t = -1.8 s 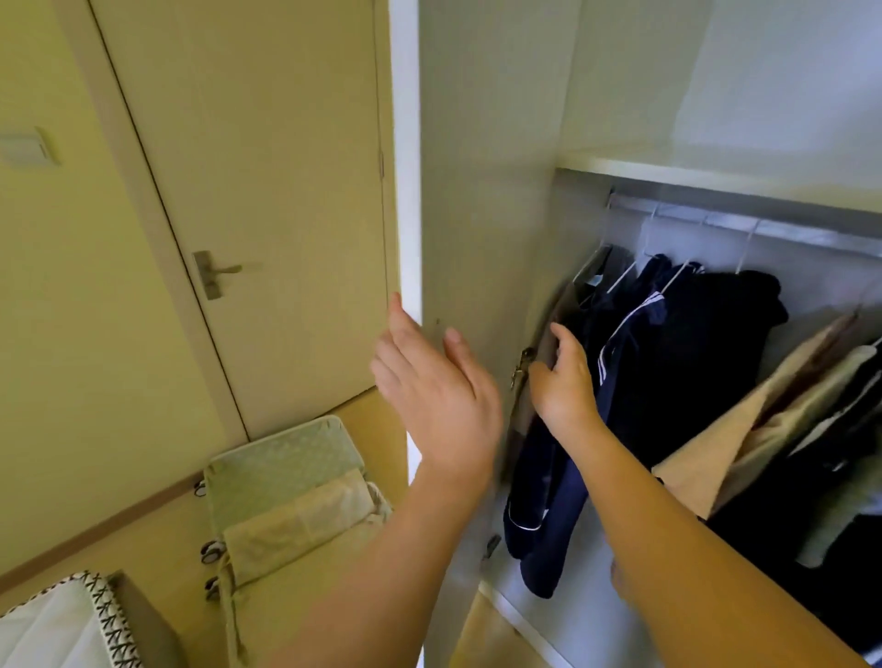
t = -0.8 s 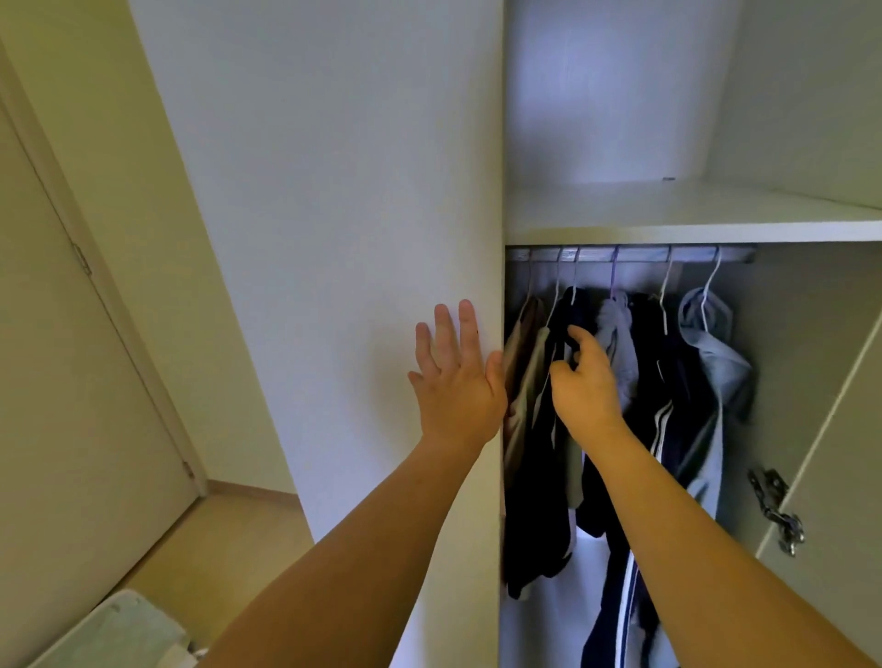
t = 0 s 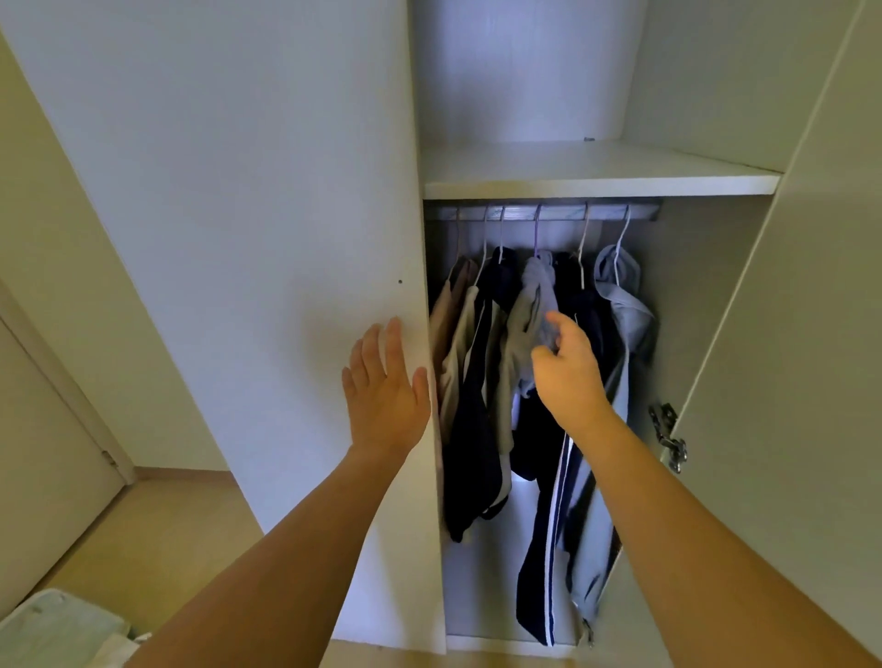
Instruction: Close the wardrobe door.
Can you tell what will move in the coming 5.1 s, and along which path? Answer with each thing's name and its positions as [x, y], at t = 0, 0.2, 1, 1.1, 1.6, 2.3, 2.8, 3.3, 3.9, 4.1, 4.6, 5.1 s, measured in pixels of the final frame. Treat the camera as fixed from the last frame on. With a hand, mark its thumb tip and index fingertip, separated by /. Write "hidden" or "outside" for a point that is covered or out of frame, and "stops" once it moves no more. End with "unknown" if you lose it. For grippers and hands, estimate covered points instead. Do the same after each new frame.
white wardrobe door without knob: [276, 248] [269, 254] [296, 306] stops
white wardrobe door with black knob: [799, 399] [799, 399] [799, 399] [799, 399] [799, 399] [799, 399] [600, 339] [536, 313] [557, 294] [543, 286] [526, 268] [514, 275]
left hand: [422, 365]/[393, 323] [421, 385]/[410, 324] [552, 522]/[513, 462] [586, 575]/[532, 493] outside/[699, 646] outside outside [498, 574]/[492, 606] [460, 476]/[448, 485] [464, 457]/[437, 460] [474, 431]/[420, 417] [467, 433]/[427, 428]
right hand: [539, 349]/[547, 310] [551, 362]/[557, 321] [586, 397]/[572, 350] [584, 411]/[563, 366] [668, 570]/[585, 479] outside/[373, 617] [279, 645]/[224, 561] [305, 487]/[256, 445] [464, 405]/[426, 385] [467, 396]/[431, 372] [465, 363]/[434, 335] [458, 380]/[422, 351]

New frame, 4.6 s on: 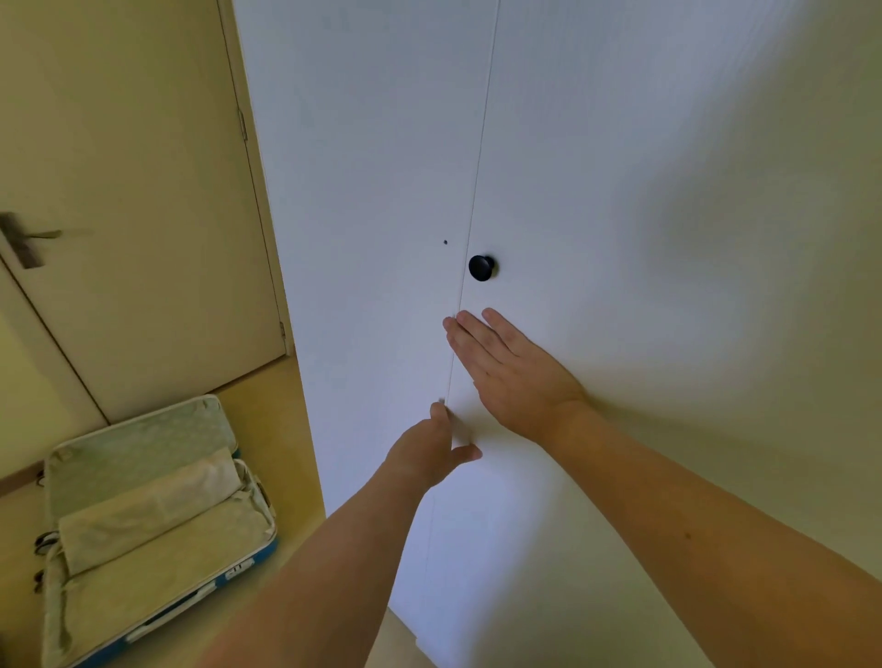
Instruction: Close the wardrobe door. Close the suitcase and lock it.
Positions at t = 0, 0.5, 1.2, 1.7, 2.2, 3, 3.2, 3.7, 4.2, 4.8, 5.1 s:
white wardrobe door with black knob: [634, 296] [616, 300] [406, 276] [406, 276] hidden hidden hidden hidden hidden hidden hidden
blue hard-shell suitcase with stickers: [152, 523] [152, 523] [152, 523] [152, 523] [152, 523] [152, 523] [152, 523] [152, 523] [155, 519] [144, 508] [147, 490]
left hand: [477, 448]/[437, 404] [470, 446]/[438, 419] [210, 488]/[189, 472] [61, 440]/[45, 434] [85, 392]/[73, 394] [132, 535]/[122, 530] [136, 545]/[127, 536] [150, 593]/[155, 581] [143, 619]/[144, 619] [106, 541]/[111, 538] [95, 494]/[96, 494]
right hand: [479, 366]/[452, 320] [460, 380]/[442, 333] [259, 439]/[237, 410] [102, 412]/[88, 392] [133, 377]/[125, 365] [173, 516]/[168, 503] [181, 525]/[177, 513] [187, 570]/[194, 566] [202, 589]/[205, 587] [175, 505]/[181, 501] [162, 464]/[167, 457]

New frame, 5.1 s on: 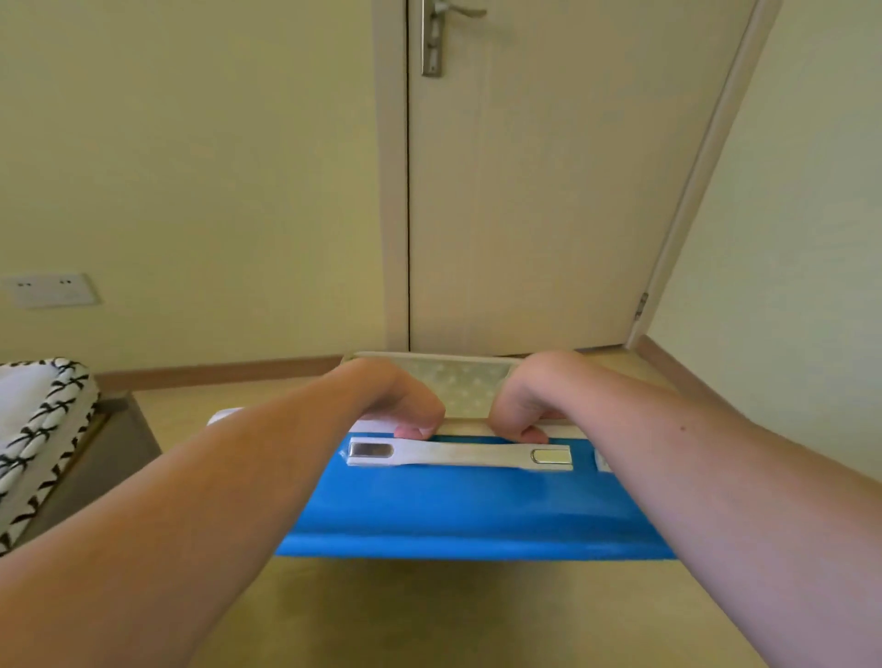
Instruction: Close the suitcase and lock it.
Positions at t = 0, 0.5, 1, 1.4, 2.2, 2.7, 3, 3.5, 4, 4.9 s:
blue hard-shell suitcase with stickers: [462, 468] [493, 467] [503, 455] [471, 441] [474, 464] [474, 476] [487, 448] [478, 420] [474, 428] [458, 433]
left hand: [398, 431]/[399, 432] [456, 380]/[471, 388] [456, 336]/[459, 354] [391, 315]/[377, 321] [314, 352]/[310, 366] [298, 406]/[291, 424] [317, 378]/[341, 391] [328, 340]/[353, 357] [336, 392]/[350, 402] [349, 461]/[342, 451]
right hand: [541, 436]/[534, 422] [567, 362]/[579, 380] [505, 340]/[504, 328] [479, 306]/[480, 314] [393, 332]/[409, 338] [399, 343]/[421, 347] [411, 322]/[431, 323] [395, 328]/[409, 315] [372, 410]/[383, 386] [397, 474]/[396, 442]

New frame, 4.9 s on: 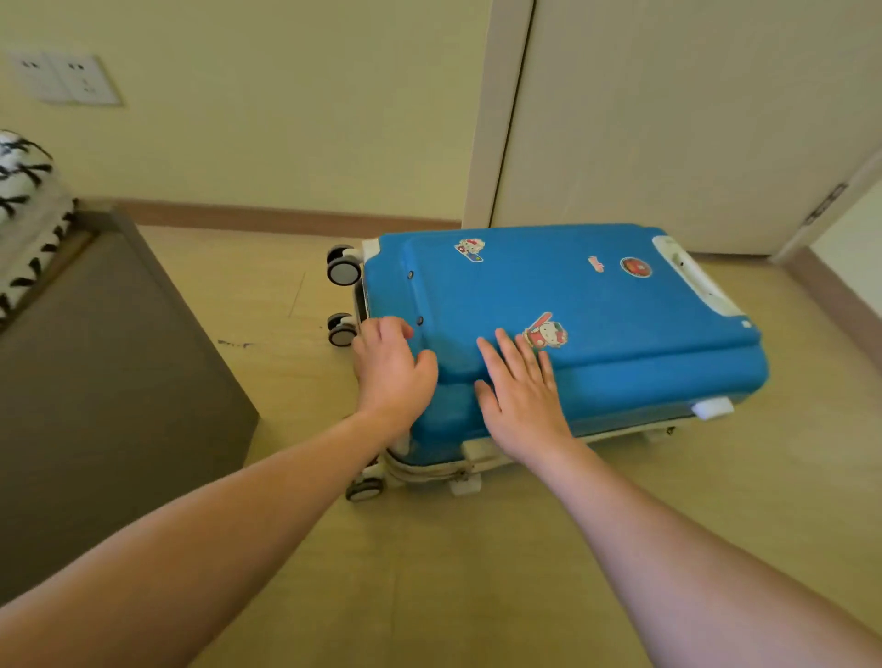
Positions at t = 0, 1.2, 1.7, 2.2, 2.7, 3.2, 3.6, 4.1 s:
blue hard-shell suitcase with stickers: [558, 337] [565, 346] [569, 349] [570, 355] [575, 356] [572, 362] stops
left hand: [419, 352]/[410, 338] [462, 482]/[460, 495] [367, 485]/[367, 480] [465, 487]/[461, 479] [434, 463]/[444, 461] [421, 456]/[429, 457] [415, 455]/[423, 456] [402, 434]/[405, 436]
right hand: [481, 380]/[483, 338] [475, 428]/[470, 441] [494, 437]/[489, 453] [566, 463]/[578, 428] [503, 485]/[512, 509] [496, 461]/[479, 397] [511, 468]/[507, 391] [501, 461]/[502, 386]

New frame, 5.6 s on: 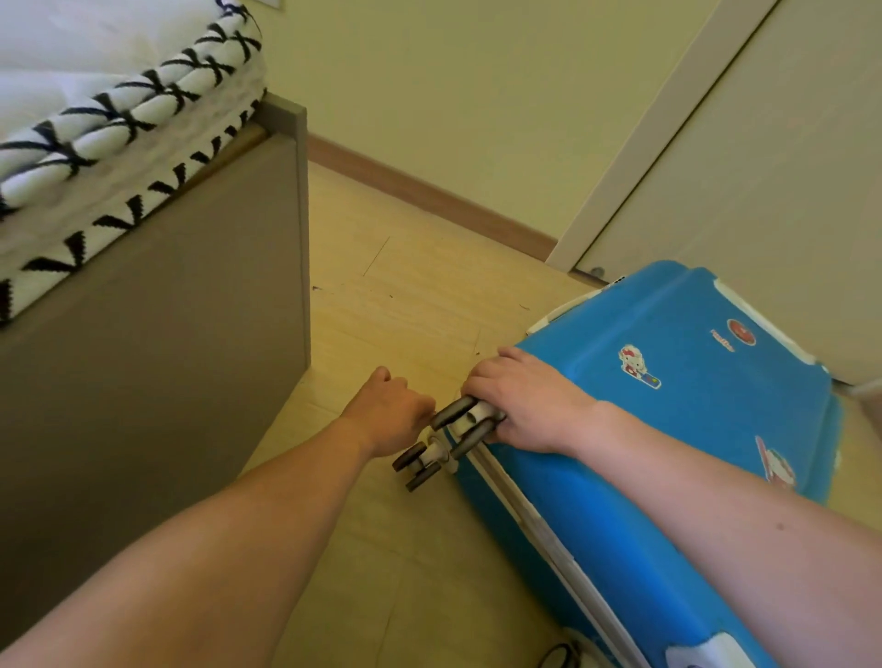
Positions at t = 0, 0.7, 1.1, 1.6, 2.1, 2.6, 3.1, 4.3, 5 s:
blue hard-shell suitcase with stickers: [655, 441] [667, 466] [670, 479] [677, 470] [696, 484] [681, 465] [729, 539] [757, 546] [755, 536]
left hand: [427, 409]/[420, 416] [462, 431]/[442, 428] [464, 451]/[449, 448] [498, 424]/[479, 424] [531, 435]/[512, 435] [538, 395]/[518, 398] [549, 500]/[525, 503] [505, 426]/[507, 418] [656, 331]/[608, 312]
right hand: [481, 429]/[466, 403] [533, 522]/[499, 503] [531, 425]/[524, 413] [548, 443]/[538, 442] [569, 491]/[577, 497] [567, 424]/[568, 419] [601, 483]/[593, 456] [605, 453]/[663, 390] [584, 458]/[635, 394]

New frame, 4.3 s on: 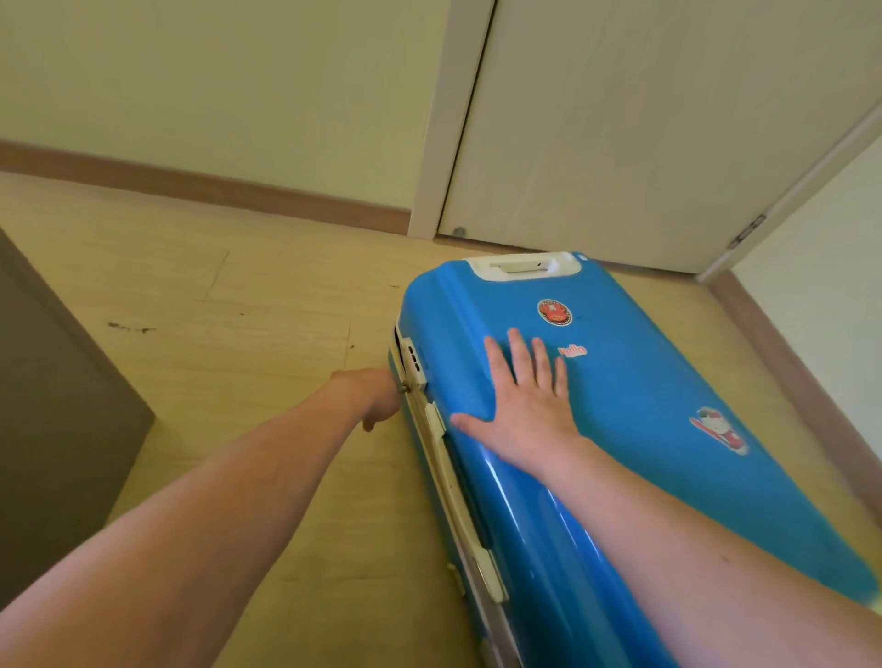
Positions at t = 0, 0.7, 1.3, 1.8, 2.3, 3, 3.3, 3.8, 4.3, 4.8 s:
blue hard-shell suitcase with stickers: [606, 448] [606, 438] [615, 409] [603, 412] [589, 404] [564, 403] [571, 417] [571, 405] [573, 406] [583, 413]
left hand: [375, 413]/[380, 404] [489, 277]/[450, 271] [452, 382]/[400, 384] [418, 313]/[397, 307] [390, 375]/[398, 382] [417, 436]/[438, 424] [424, 428]/[426, 434] [383, 421]/[395, 425] [364, 406]/[371, 401] [359, 412]/[365, 410]
right hand: [453, 411]/[494, 333] [443, 422]/[475, 344] [562, 497]/[521, 424] [491, 348]/[509, 329] [442, 338]/[464, 317] [450, 380]/[451, 391] [429, 402]/[431, 399] [426, 382]/[430, 377] [415, 409]/[403, 359] [426, 412]/[405, 366]

